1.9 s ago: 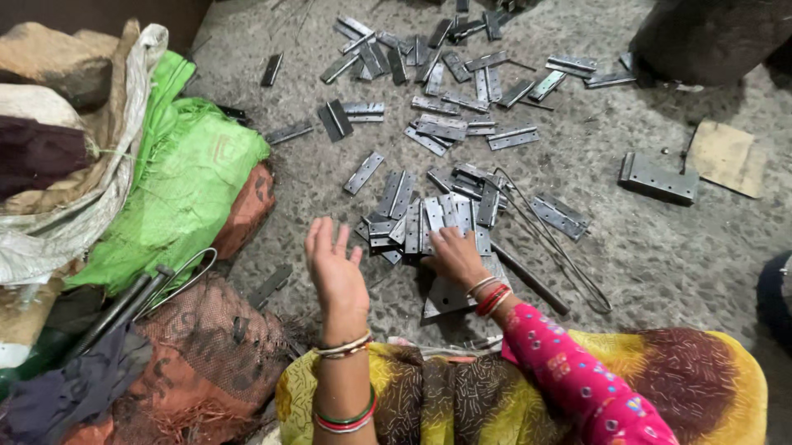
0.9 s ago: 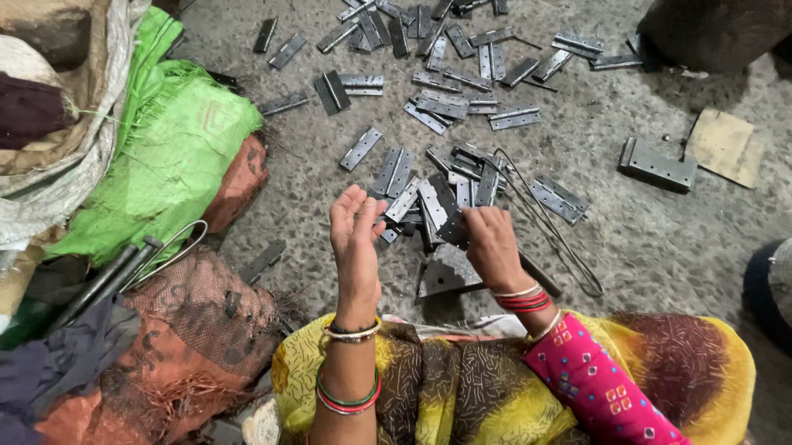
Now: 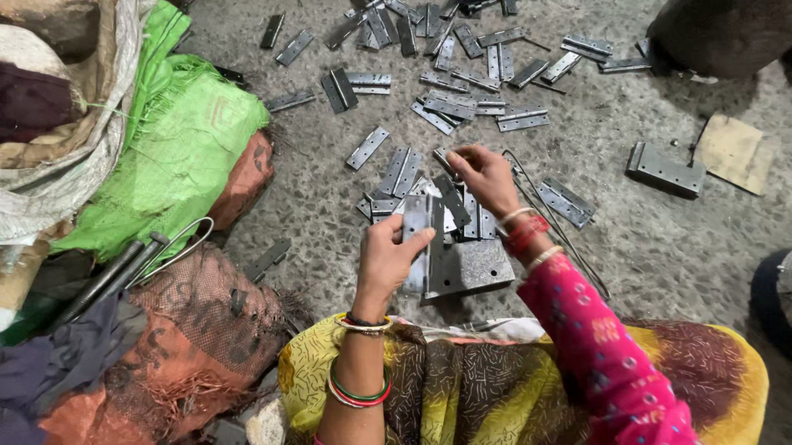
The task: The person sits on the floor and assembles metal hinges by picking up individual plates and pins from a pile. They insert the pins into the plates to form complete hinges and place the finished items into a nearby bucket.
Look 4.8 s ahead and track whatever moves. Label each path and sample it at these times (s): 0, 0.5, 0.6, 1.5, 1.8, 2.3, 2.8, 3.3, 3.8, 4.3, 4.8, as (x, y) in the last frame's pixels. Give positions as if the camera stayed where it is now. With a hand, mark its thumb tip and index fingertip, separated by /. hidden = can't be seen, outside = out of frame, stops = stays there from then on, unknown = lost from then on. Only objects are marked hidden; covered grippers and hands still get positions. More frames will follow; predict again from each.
stack of steel hinges: (423, 245) (369, 221) (370, 221) (374, 227) (375, 235) (378, 225) (384, 233) (374, 221) (376, 230) (376, 237) (383, 235)
left hand: (430, 233)/(424, 229) (354, 193)/(367, 186) (356, 190)/(364, 179) (372, 201)/(380, 191) (373, 208)/(382, 196) (373, 206)/(383, 194) (362, 199)/(377, 197) (393, 216)/(380, 189) (380, 204)/(378, 192) (384, 206)/(384, 198) (389, 206)/(391, 197)
right hand: (450, 165)/(451, 162) (446, 205)/(460, 193) (448, 205)/(458, 196) (471, 251)/(472, 239) (471, 254)/(470, 241) (472, 262)/(471, 256) (451, 175)/(456, 185) (433, 227)/(449, 213) (465, 203)/(470, 188) (474, 260)/(475, 255) (468, 251)/(470, 243)

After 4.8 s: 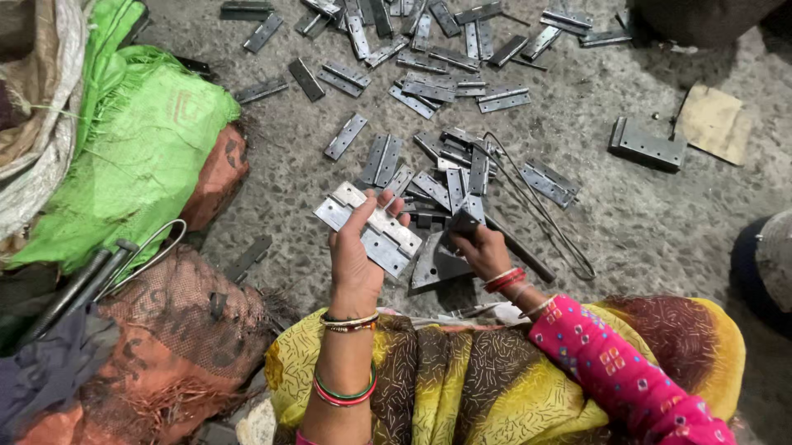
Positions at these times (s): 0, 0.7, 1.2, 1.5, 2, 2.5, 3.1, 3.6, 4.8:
left hand: (369, 200)/(372, 191) (361, 193)/(378, 182) (376, 210)/(372, 195) (368, 197)/(373, 191) (373, 209)/(369, 196) (369, 204)/(366, 193) (356, 199)/(364, 194) (346, 196)/(356, 191) (348, 197)/(358, 195)
right hand: (456, 240)/(457, 232) (445, 160)/(438, 170) (466, 200)/(477, 196) (460, 161)/(458, 158) (446, 206)/(454, 198) (460, 186)/(457, 182) (417, 175)/(425, 168) (447, 197)/(445, 192) (456, 221)/(460, 213)

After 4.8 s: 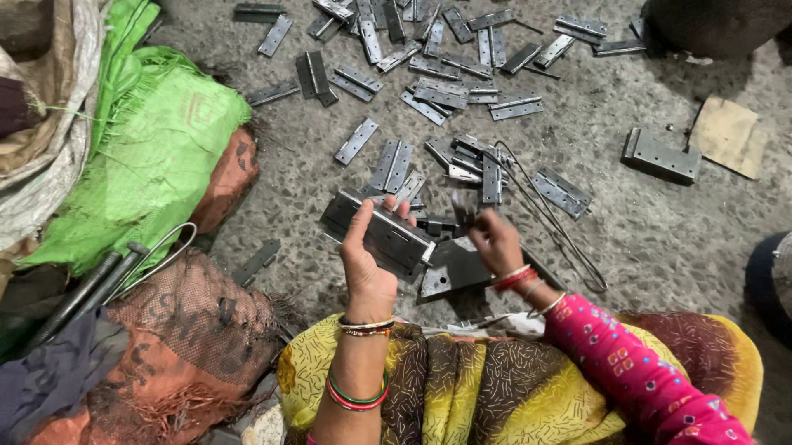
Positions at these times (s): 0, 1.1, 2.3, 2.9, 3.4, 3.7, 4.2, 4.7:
stack of steel hinges: (377, 235) (354, 230) (371, 238) (374, 238) (377, 239) (384, 228) (425, 241) (482, 247)
left hand: (365, 205)/(374, 202) (331, 203)/(346, 197) (353, 209)/(366, 204) (353, 212)/(369, 206) (353, 211)/(374, 206) (359, 211)/(382, 206) (424, 217)/(431, 203) (493, 276)/(485, 226)
right hand: (469, 230)/(474, 222) (420, 216)/(408, 201) (466, 249)/(460, 239) (463, 255)/(469, 255) (475, 190)/(481, 184) (396, 273)/(401, 236) (443, 268)/(426, 253) (475, 274)/(470, 248)

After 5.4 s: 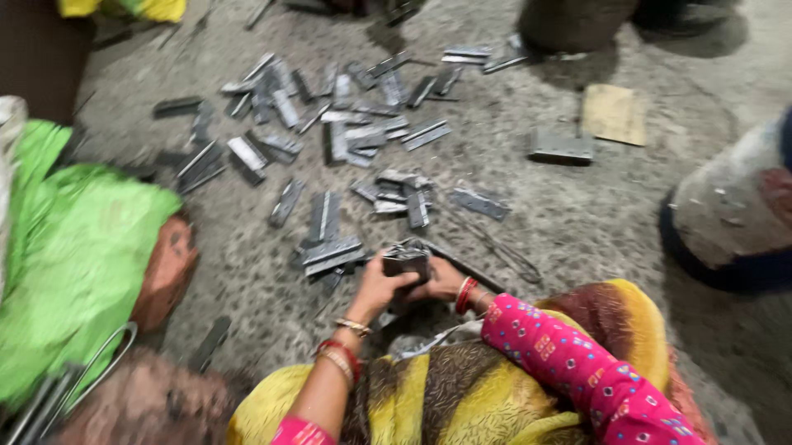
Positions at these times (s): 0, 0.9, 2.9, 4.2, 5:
open steel hinge: (480, 203) (480, 203) (470, 200) (376, 251) (294, 268)
left hand: (413, 277)/(403, 254) (360, 238)/(367, 232) (457, 398)/(455, 354) (316, 251)/(328, 244) (299, 255)/(305, 242)
right hand: (409, 299)/(402, 265) outside (473, 201)/(478, 193) (372, 252)/(385, 256) (397, 255)/(401, 254)

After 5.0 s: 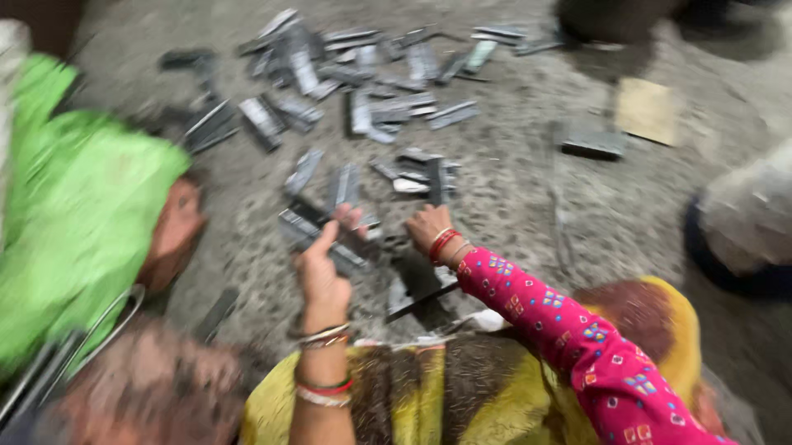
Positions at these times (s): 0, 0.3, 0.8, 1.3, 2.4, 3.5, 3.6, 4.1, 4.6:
bent wire hook: (559, 204) (559, 204) (559, 204) (550, 173) (344, 84) (209, 104) (196, 107) (357, 194) (275, 101)
open steel hinge: (322, 235) (315, 238) (317, 243) (318, 247) (324, 236) (277, 250) (272, 252) (277, 252) (268, 254)
dark folded steel hinge: (437, 183) (508, 193) outside hidden hidden hidden hidden hidden hidden
folded steel hinge: (205, 127) (205, 127) (205, 127) (205, 127) (205, 127) (205, 127) (201, 124) (312, 203) hidden
left hand: (327, 221)/(333, 208) (331, 222)/(335, 209) (363, 216)/(367, 206) (318, 234)/(319, 223) (316, 222)/(321, 210) (266, 238)/(267, 228) (261, 238)/(261, 229) (263, 239)/(266, 229) (254, 239)/(258, 229)
right hand: (413, 232)/(417, 231) (539, 217)/(534, 212) outside (538, 218)/(548, 212) (367, 113)/(369, 101) (269, 144)/(244, 120) (255, 144)/(231, 122) (429, 242)/(397, 208) (298, 148)/(290, 117)

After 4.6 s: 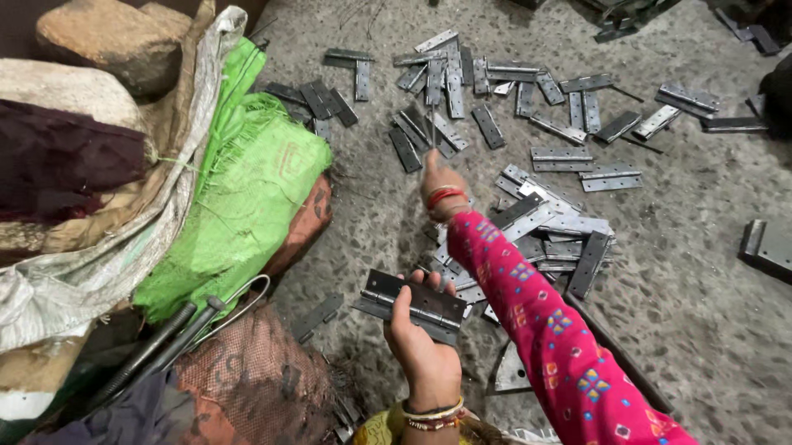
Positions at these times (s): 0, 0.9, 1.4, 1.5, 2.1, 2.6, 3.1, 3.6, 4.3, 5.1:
bent wire hook: (432, 130) (415, 161) (510, 309) (528, 279) (479, 171) (588, 150) (574, 239) (725, 99) (665, 209) (693, 176)
open steel hinge: (412, 307) (411, 307) (415, 308) (414, 306) (418, 305) (436, 314) (432, 307) (408, 307) (402, 311) (386, 307)
open steel hinge: (447, 133) (447, 133) (447, 133) (447, 133) (466, 162) hidden hidden hidden hidden hidden
dark steel hinge: (405, 148) (414, 205) (476, 250) (476, 250) hidden hidden hidden hidden hidden hidden
open steel hinge: (418, 129) (416, 156) (475, 225) (475, 225) (475, 225) hidden hidden hidden hidden hidden
open steel hinge: (562, 159) (562, 159) (562, 159) (562, 159) (562, 159) (562, 159) (572, 198) hidden hidden hidden
open steel hinge: (688, 100) (688, 100) (688, 100) (688, 100) (688, 100) (688, 100) (688, 100) (688, 100) (610, 176) (605, 184)
shiny folded steel hinge: (656, 121) (656, 121) (656, 121) (656, 121) (656, 121) (656, 121) (656, 121) (656, 121) (615, 147) (593, 157)
folded steel hinge: (618, 127) (618, 127) (618, 127) (618, 127) (618, 127) (618, 127) (618, 127) (618, 127) (622, 112) (599, 119)
folded steel hinge: (734, 125) (734, 125) (734, 125) (734, 125) (734, 125) (734, 125) (734, 125) (734, 125) (734, 125) (702, 95)
left hand: (404, 287)/(407, 274) (404, 291)/(406, 276) (406, 287)/(408, 275) (408, 287)/(410, 276) (410, 285)/(414, 276) (427, 296)/(430, 287) (429, 289)/(435, 279) (403, 290)/(411, 280) (398, 297)/(405, 288) (383, 300)/(394, 289)
right hand: (437, 180)/(438, 148) (446, 211)/(434, 177) (604, 380)/(557, 326) (580, 335)/(541, 285) (522, 219)/(505, 189) (611, 230)/(603, 185) (618, 317)/(604, 266) (697, 152)/(713, 131) (695, 278)/(694, 235) (706, 233)/(715, 199)

